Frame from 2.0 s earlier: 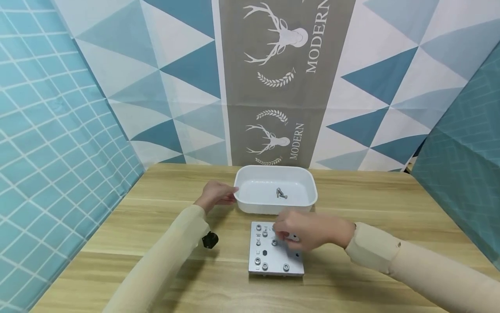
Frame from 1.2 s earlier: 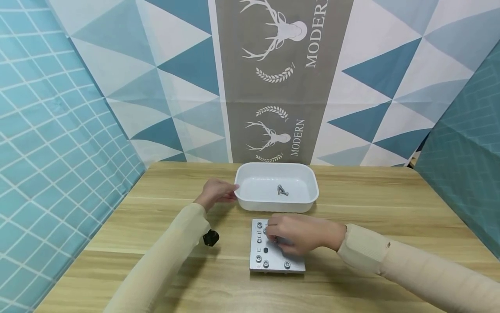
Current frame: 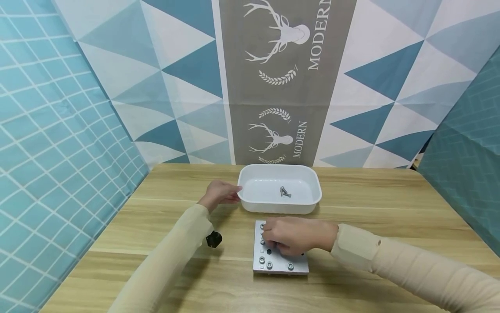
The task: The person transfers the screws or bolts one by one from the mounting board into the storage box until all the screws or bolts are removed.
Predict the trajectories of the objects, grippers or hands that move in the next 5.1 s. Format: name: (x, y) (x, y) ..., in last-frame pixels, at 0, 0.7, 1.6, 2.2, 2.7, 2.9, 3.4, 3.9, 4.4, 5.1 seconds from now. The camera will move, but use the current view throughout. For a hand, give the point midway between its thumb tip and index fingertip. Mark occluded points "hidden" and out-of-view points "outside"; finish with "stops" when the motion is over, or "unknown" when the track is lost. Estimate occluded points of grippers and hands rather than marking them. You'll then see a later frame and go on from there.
long silver bolt: hidden hidden hidden hidden hidden hidden (280, 214) (282, 193) (286, 186) (300, 195)
right hand: (273, 247) (270, 248) (272, 247) (273, 242) (271, 239) (271, 237) (276, 215) (281, 194) (285, 186) (286, 188)

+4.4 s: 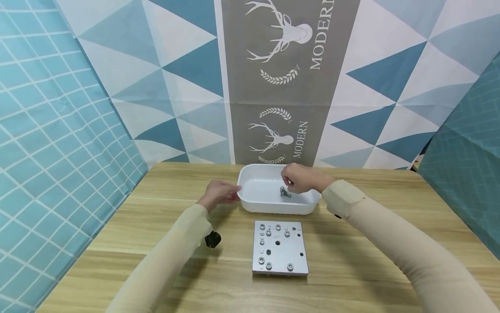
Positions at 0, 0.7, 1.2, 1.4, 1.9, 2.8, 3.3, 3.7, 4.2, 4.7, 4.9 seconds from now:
long silver bolt: (287, 186) (303, 195) stops
right hand: (286, 186) (286, 188) (281, 201) (277, 212) (271, 231) (273, 233) (273, 232) (269, 231) (268, 231) (268, 229) (269, 226)

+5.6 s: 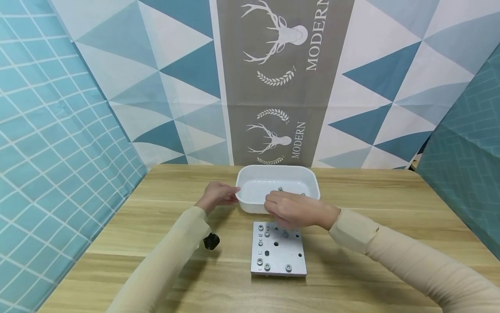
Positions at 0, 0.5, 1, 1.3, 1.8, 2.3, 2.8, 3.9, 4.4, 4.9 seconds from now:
right hand: (268, 215) (268, 199) (275, 186) (278, 187) (275, 194) (264, 211) (256, 224) (254, 231) stops

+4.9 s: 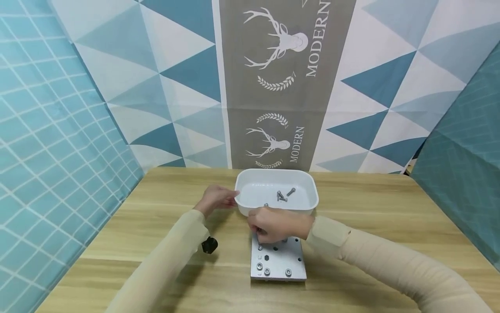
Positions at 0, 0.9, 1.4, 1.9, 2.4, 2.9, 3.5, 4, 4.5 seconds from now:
silver socket-head bolt: (259, 231) hidden hidden (277, 190) (279, 187) (264, 203) stops
right hand: (254, 235) (257, 218) (264, 204) (272, 193) (276, 186) (276, 195) (268, 235) (260, 264) (261, 261)

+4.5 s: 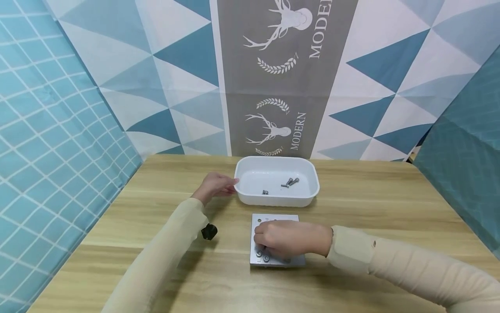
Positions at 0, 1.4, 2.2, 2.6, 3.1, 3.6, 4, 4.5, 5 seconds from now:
black bolt: (266, 246) hidden (271, 221) (276, 207) (282, 185) hidden hidden hidden (281, 179)
right hand: (260, 249) (262, 245) (266, 220) (272, 205) (281, 186) (283, 176) (276, 172) (275, 171) (271, 172)

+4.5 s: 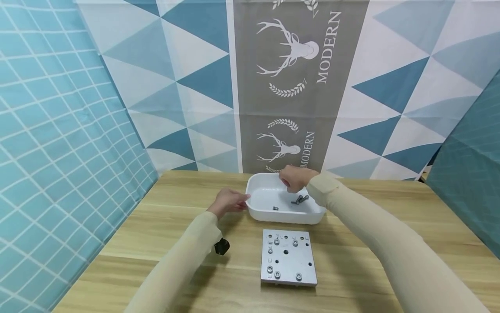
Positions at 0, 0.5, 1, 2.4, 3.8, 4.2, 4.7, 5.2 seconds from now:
right hand: (286, 188) (281, 188) (270, 221) (265, 254) stops

